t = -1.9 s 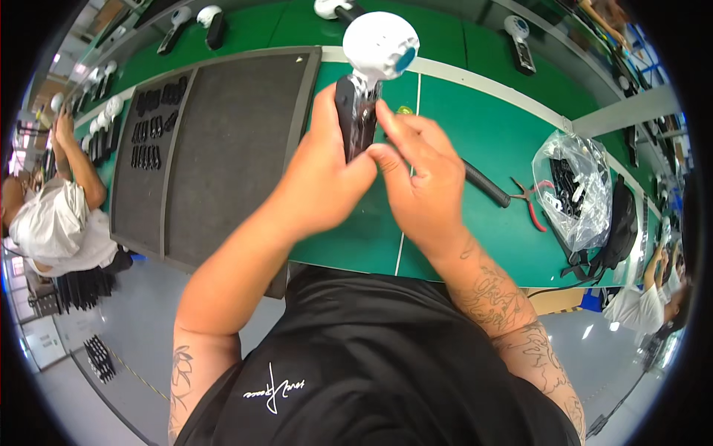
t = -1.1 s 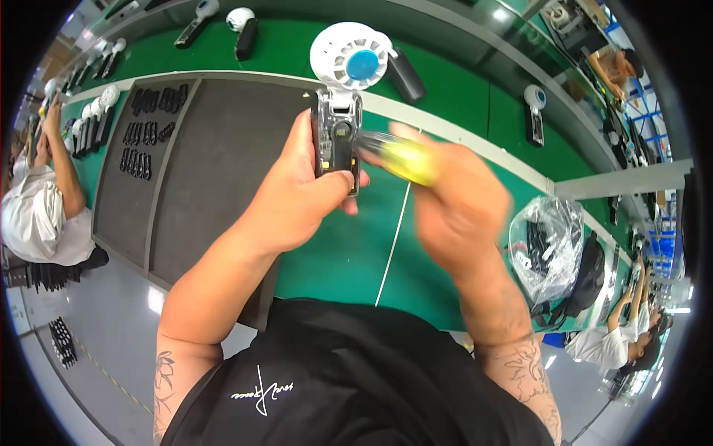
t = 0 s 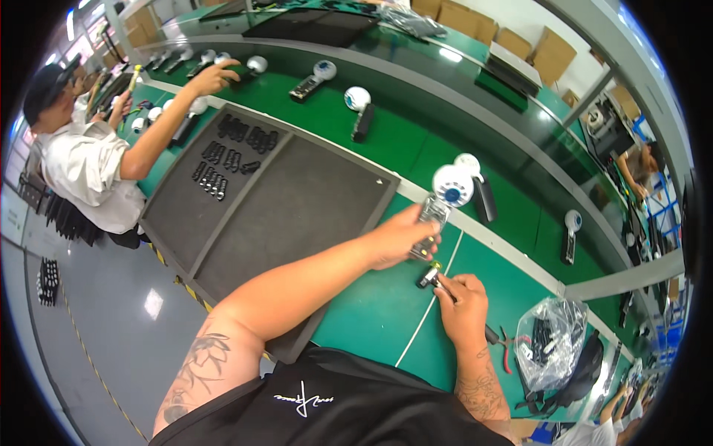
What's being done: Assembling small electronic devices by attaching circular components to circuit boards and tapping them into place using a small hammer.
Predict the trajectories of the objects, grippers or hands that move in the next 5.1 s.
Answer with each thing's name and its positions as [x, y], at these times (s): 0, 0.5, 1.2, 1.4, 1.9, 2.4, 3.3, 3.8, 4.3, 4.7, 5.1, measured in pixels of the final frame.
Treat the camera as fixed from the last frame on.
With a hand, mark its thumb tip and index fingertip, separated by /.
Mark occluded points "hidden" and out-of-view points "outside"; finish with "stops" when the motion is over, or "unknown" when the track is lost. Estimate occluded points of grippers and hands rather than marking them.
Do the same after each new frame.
small hammer with yellow tip and black grip: [457, 301] [495, 385] [490, 390] [501, 381] [408, 266] stops
handheld fan with white head: [440, 210] [520, 304] [518, 312] [530, 302] [323, 177] [322, 194] [300, 198] [300, 194] [346, 143] [348, 143] [331, 133]
handheld fan with white head: [478, 185] [478, 185] [478, 185] [478, 185] [439, 135] [456, 105] [417, 99] [406, 106] [479, 149] [478, 175] [484, 213]
left hand: [434, 224]/[437, 222] [510, 316]/[519, 307] [507, 331]/[513, 323] [524, 320]/[528, 312] [330, 193]/[331, 179] [330, 213]/[330, 199] [308, 216]/[310, 203] [308, 211]/[309, 199] [349, 164]/[353, 150] [350, 166]/[355, 148] [333, 158]/[337, 154]
right hand: [442, 296]/[443, 281] [487, 369]/[493, 355] [481, 381]/[487, 370] [493, 372]/[499, 362] [445, 157]/[456, 135] [460, 140]/[444, 108] [422, 164]/[397, 101] [424, 136]/[394, 112] [489, 172]/[467, 151] [485, 192]/[467, 177] [485, 243]/[475, 221]

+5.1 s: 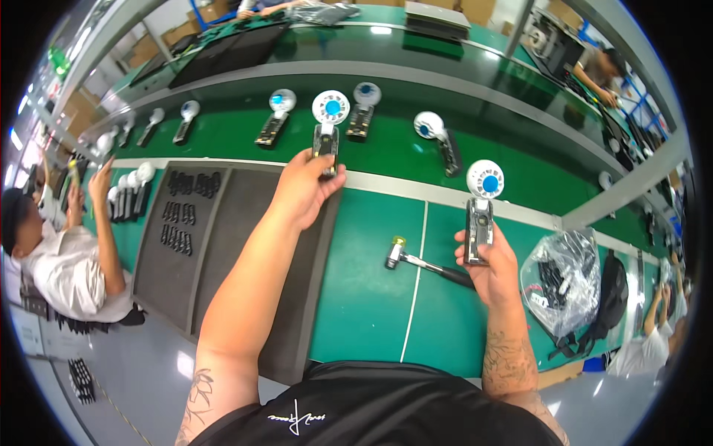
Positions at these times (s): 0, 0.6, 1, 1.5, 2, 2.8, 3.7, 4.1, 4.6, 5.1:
small hammer with yellow tip and black grip: [432, 269] [432, 269] [465, 222] [446, 92] [501, 250] [525, 230] [450, 217] [437, 219] stops
handheld fan with white head: [326, 134] [391, 76] stops
handheld fan with white head: [481, 212] [420, 196] [365, 156] [373, 183] [325, 157] [310, 157] [274, 164] [250, 153] [268, 140] [331, 140]
left hand: [328, 159]/[332, 154] [410, 212]/[422, 205] [353, 172]/[383, 167] [375, 216]/[385, 195] [319, 161]/[354, 157] [302, 162]/[337, 151] [288, 186]/[304, 154] [293, 192]/[294, 146] [296, 183]/[305, 145] [336, 179]/[345, 148]
right hand: [483, 241]/[472, 219] [406, 260]/[411, 235] [454, 228]/[463, 217] [421, 111]/[429, 101] [446, 221]/[439, 197] [421, 213]/[405, 186] [445, 234]/[434, 204] [439, 229]/[431, 208] stops

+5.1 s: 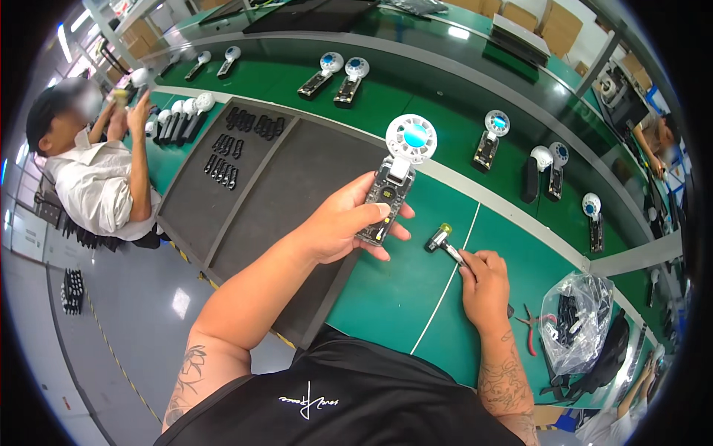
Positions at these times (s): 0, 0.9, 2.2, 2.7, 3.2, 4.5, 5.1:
handheld fan with white head: [535, 172] [535, 172] [579, 197] [575, 167] stops
handheld fan with white head: [394, 178] [473, 122] [499, 127] stops
handheld fan with white head: [228, 61] [228, 61] [228, 61] [228, 61] [258, 58] [289, 170] [289, 170]
left hand: [387, 211]/[399, 183] [449, 130]/[449, 128] [412, 237]/[423, 212] [279, 71]/[269, 68] [264, 65]/[255, 75] [203, 163]/[196, 164] [276, 246]/[277, 231]
right hand: [466, 271]/[463, 254] [459, 272]/[459, 255] [546, 235]/[557, 230] [453, 298]/[473, 264] [446, 299]/[466, 265] [416, 276]/[430, 235] [332, 255]/[331, 243]

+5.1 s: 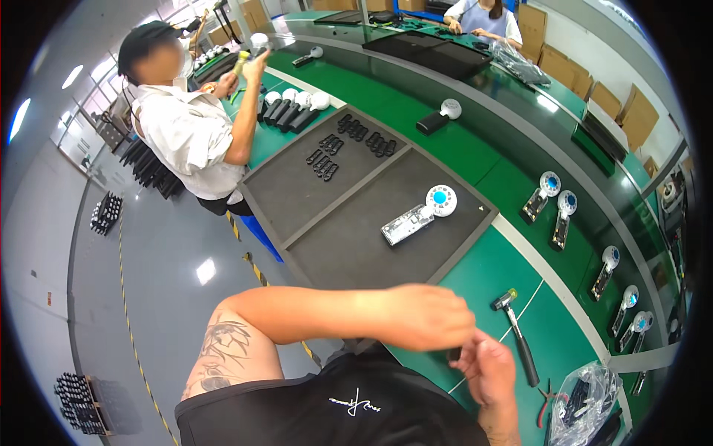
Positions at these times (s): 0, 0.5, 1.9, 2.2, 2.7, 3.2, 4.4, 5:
small hammer with yellow tip and black grip: [519, 337] [519, 337] [519, 337] [519, 337] [522, 379] [463, 301] [477, 300] [478, 299]
handheld fan with white head: [419, 215] [417, 200] [460, 258] [451, 249] [444, 233] [445, 224] [419, 228] [416, 212]
small black plastic cover piece: [457, 352] [458, 339] [456, 277] [442, 265] [436, 253] [435, 245] hidden hidden
left hand: [451, 338]/[458, 328] [409, 226]/[394, 206] [440, 298]/[463, 246] [430, 286]/[453, 243] [423, 275]/[447, 224] [422, 266]/[444, 216] [407, 252]/[426, 239] [403, 240]/[424, 220]
right hand: [483, 348]/[474, 330] [466, 338]/[462, 319] [447, 292]/[462, 272] [493, 295]/[505, 278] [499, 318]/[508, 300] [473, 297]/[475, 275] [473, 292]/[473, 272] [472, 291]/[473, 274]

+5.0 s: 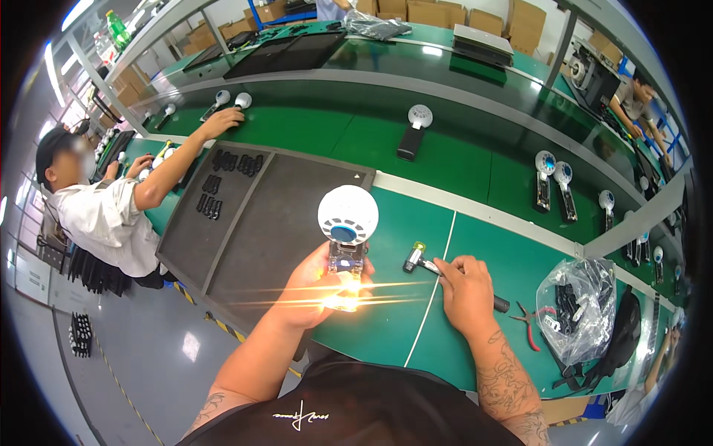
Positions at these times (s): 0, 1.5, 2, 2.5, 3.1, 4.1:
handheld fan with white head: [346, 248] [458, 126] stops
handheld fan with white head: [414, 132] [443, 131] [475, 132] [475, 135] [556, 174] [556, 174]
handheld fan with white head: hidden [272, 107] [272, 107] [272, 107] [297, 105] [310, 112]
left hand: [346, 283]/[360, 244] [451, 142]/[428, 125] [468, 129]/[488, 135] [471, 155]/[463, 149] [293, 128]/[289, 120] [307, 143]/[305, 136]
right hand: [447, 282]/[440, 264] [441, 281]/[441, 265] [445, 284]/[445, 268] [452, 287]/[449, 268] [457, 288]/[458, 271] [457, 281]/[456, 266]

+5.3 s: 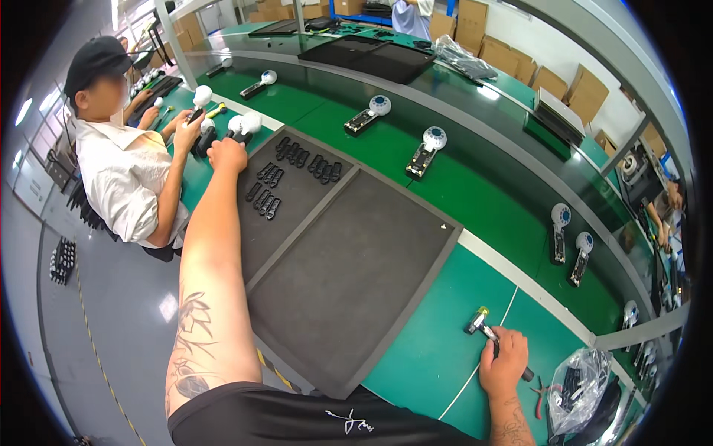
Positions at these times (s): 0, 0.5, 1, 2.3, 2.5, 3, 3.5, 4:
small hammer with yellow tip and black grip: [498, 343] [497, 338] [496, 339] [507, 354] stops
handheld fan with white head: [244, 132] [310, 224] [367, 277] [469, 425] [452, 432] outside [642, 317] [651, 285]
left hand: [239, 146]/[229, 149] [286, 245]/[320, 206] [368, 315]/[379, 260] [408, 426]/[426, 405] [391, 434]/[417, 414] [494, 445]/[519, 440] [485, 431]/[492, 430] [413, 412]/[429, 419]
right hand: [492, 345]/[496, 331] [493, 342]/[496, 328] [491, 343]/[495, 328] [468, 443]/[507, 411] outside/[500, 414] unknown

